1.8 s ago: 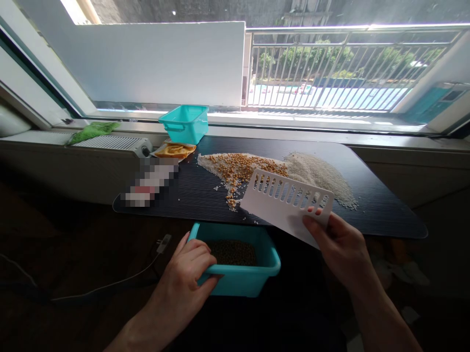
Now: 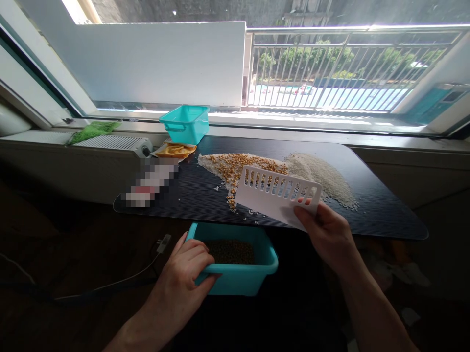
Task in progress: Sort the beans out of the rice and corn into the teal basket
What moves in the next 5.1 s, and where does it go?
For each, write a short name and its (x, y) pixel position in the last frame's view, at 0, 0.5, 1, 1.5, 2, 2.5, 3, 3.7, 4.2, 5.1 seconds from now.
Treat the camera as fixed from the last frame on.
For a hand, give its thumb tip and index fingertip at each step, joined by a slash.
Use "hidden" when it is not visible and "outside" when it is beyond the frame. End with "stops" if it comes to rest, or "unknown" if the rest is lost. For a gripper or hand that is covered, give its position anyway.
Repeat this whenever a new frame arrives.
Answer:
white slotted plastic divider: (278, 198) (276, 203) (257, 204) (252, 206) (289, 202) (277, 198) (272, 200) (259, 205) (222, 194) (267, 209)
teal basket with beans: (233, 258) (233, 258) (231, 257) (225, 255) (230, 257) (231, 257) (231, 257) (226, 256) (215, 253) (223, 257)
left hand: (212, 263)/(214, 272) (211, 263)/(212, 271) (209, 263)/(210, 271) (205, 260)/(208, 268) (208, 261)/(210, 270) (210, 263)/(212, 270) (208, 262)/(211, 270) (205, 259)/(208, 269) (195, 259)/(197, 266) (202, 263)/(203, 271)
right hand: (293, 207)/(290, 202) (291, 212)/(289, 207) (274, 213)/(271, 208) (269, 217)/(265, 213) (300, 214)/(299, 207) (290, 209)/(288, 203) (287, 210)/(284, 204) (275, 215)/(272, 209) (242, 202)/(237, 202) (285, 219)/(281, 212)

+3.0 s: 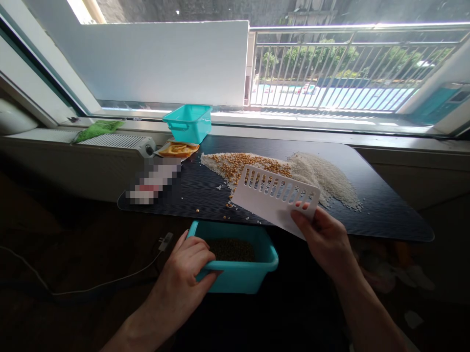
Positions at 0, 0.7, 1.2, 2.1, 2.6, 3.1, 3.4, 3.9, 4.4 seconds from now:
white slotted plastic divider: (275, 200) (262, 205) (225, 194) (270, 209) (265, 213) (303, 208) (285, 222) (277, 194) (271, 195)
teal basket with beans: (234, 256) (229, 255) (218, 252) (226, 256) (229, 257) (236, 258) (235, 257) (234, 258) (229, 256)
left hand: (211, 261)/(214, 269) (207, 258)/(211, 268) (198, 258)/(199, 265) (205, 262)/(206, 270) (207, 261)/(210, 268) (216, 262)/(217, 269) (214, 263)/(216, 270) (213, 261)/(215, 269) (208, 259)/(211, 267)
right hand: (291, 211)/(287, 205) (279, 215)/(275, 209) (245, 202)/(240, 202) (289, 219)/(284, 212) (280, 232)/(275, 222) (310, 226)/(309, 218) (300, 240)/(297, 231) (291, 208)/(288, 201) (285, 206)/(282, 201)

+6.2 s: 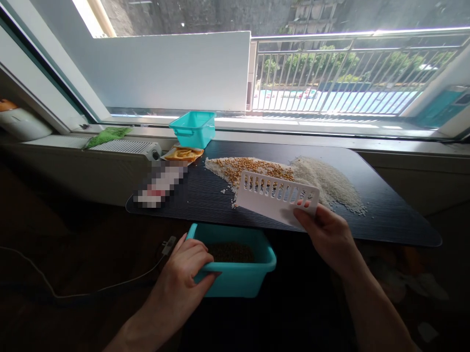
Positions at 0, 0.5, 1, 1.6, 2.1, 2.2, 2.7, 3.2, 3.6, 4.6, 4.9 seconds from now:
white slotted plastic divider: (277, 198) (277, 208) (294, 191) (276, 190) (270, 190) (268, 192) (278, 203) (270, 203) (264, 208) (263, 214) (288, 212)
teal basket with beans: (231, 259) (234, 259) (236, 260) (234, 259) (237, 260) (236, 260) (236, 260) (236, 260) (235, 261) (236, 265) (244, 270)
left hand: (211, 262)/(213, 269) (213, 262)/(215, 270) (216, 262)/(218, 271) (212, 262)/(216, 270) (214, 263)/(218, 271) (214, 263)/(218, 271) (216, 263)/(218, 271) (216, 262)/(217, 270) (214, 263)/(217, 272) (218, 268)/(219, 275) (221, 276)/(223, 285)
right hand: (293, 208)/(289, 203) (294, 218)/(289, 212) (306, 205)/(305, 199) (290, 198)/(287, 196) (287, 198)/(284, 195) (286, 200)/(283, 196) (298, 210)/(294, 206) (289, 212)/(285, 206) (284, 216)/(280, 211) (289, 241)/(275, 224) (312, 241)/(299, 223)

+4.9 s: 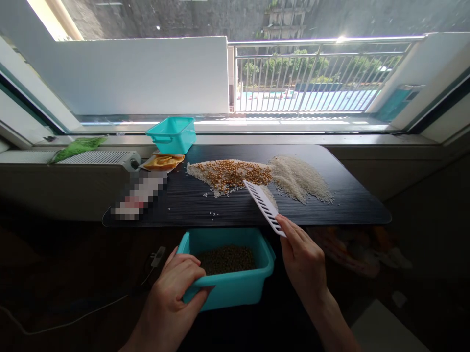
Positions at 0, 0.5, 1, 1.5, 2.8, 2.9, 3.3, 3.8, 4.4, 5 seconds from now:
white slotted plastic divider: (264, 207) (313, 185) (312, 179) (328, 192) (270, 176) (266, 176) (252, 180) (255, 183) (314, 212) (258, 203)
teal basket with beans: (226, 267) (258, 274) (239, 260) (237, 257) (241, 259) (240, 259) (241, 258) (239, 258) (237, 256) (228, 256)
left hand: (204, 277)/(206, 284) (232, 281)/(236, 288) (213, 270)/(220, 270) (210, 268)/(221, 271) (217, 273)/(225, 276) (215, 274)/(225, 276) (214, 271)/(224, 275) (213, 272)/(221, 276) (213, 269)/(221, 276) (203, 272)/(209, 279)
right hand: (286, 231)/(274, 217) (328, 201)/(322, 194) (320, 185)/(324, 186) (337, 198)/(343, 199) (284, 184)/(280, 181) (280, 183)/(276, 179) (266, 183)/(262, 182) (270, 186)/(267, 186) (326, 217)/(327, 217) (274, 208)/(270, 206)

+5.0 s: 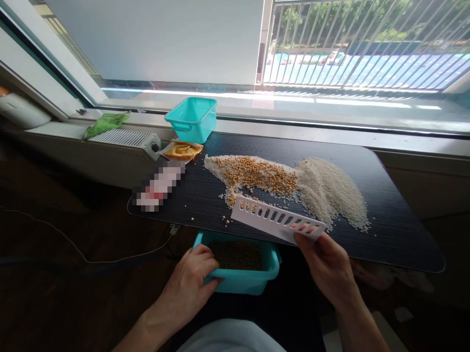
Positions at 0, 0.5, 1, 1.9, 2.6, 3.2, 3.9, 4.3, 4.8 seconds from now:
white slotted plastic divider: (276, 221) (269, 219) (260, 224) (192, 212) (294, 213) (301, 225) (280, 228) (289, 225) (316, 215)
teal basket with beans: (236, 262) (223, 257) (220, 257) (172, 250) (238, 275) (243, 275) (241, 274) (242, 273) (247, 276)
left hand: (212, 272)/(217, 281) (202, 267)/(206, 275) (200, 265)/(203, 274) (157, 266)/(157, 274) (205, 287)/(214, 296) (210, 285)/(219, 294) (211, 283)/(218, 293) (210, 282)/(220, 290) (218, 283)/(224, 295)
right hand: (294, 233)/(290, 227) (287, 233)/(281, 224) (278, 237)/(272, 230) (214, 217)/(205, 213) (310, 228)/(309, 220) (320, 241)/(315, 232) (301, 243)/(294, 236) (311, 242)/(305, 232) (329, 230)/(329, 223)

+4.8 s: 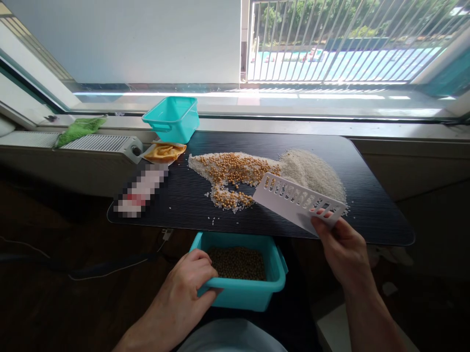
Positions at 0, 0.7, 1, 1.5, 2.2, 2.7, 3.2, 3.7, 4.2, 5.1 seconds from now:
white slotted plastic divider: (298, 203) (292, 215) (288, 218) (272, 227) (242, 225) (250, 221) (283, 208) (275, 201) (275, 207) (267, 215)
teal basket with beans: (236, 271) (238, 270) (238, 269) (237, 270) (226, 265) (230, 265) stops
left hand: (207, 281)/(213, 292) (206, 281)/(217, 290) (208, 281)/(217, 290) (208, 281)/(217, 289) (198, 278)/(204, 287) (204, 276)/(209, 286) stops
right hand: (310, 216)/(311, 210) (306, 228)/(305, 221) (304, 230)/(300, 223) (292, 238)/(287, 231) (266, 232)/(258, 230) (267, 235)/(260, 229) (297, 223)/(295, 215) (289, 214)/(287, 206) (290, 219)/(288, 213) (284, 226)/(280, 219)

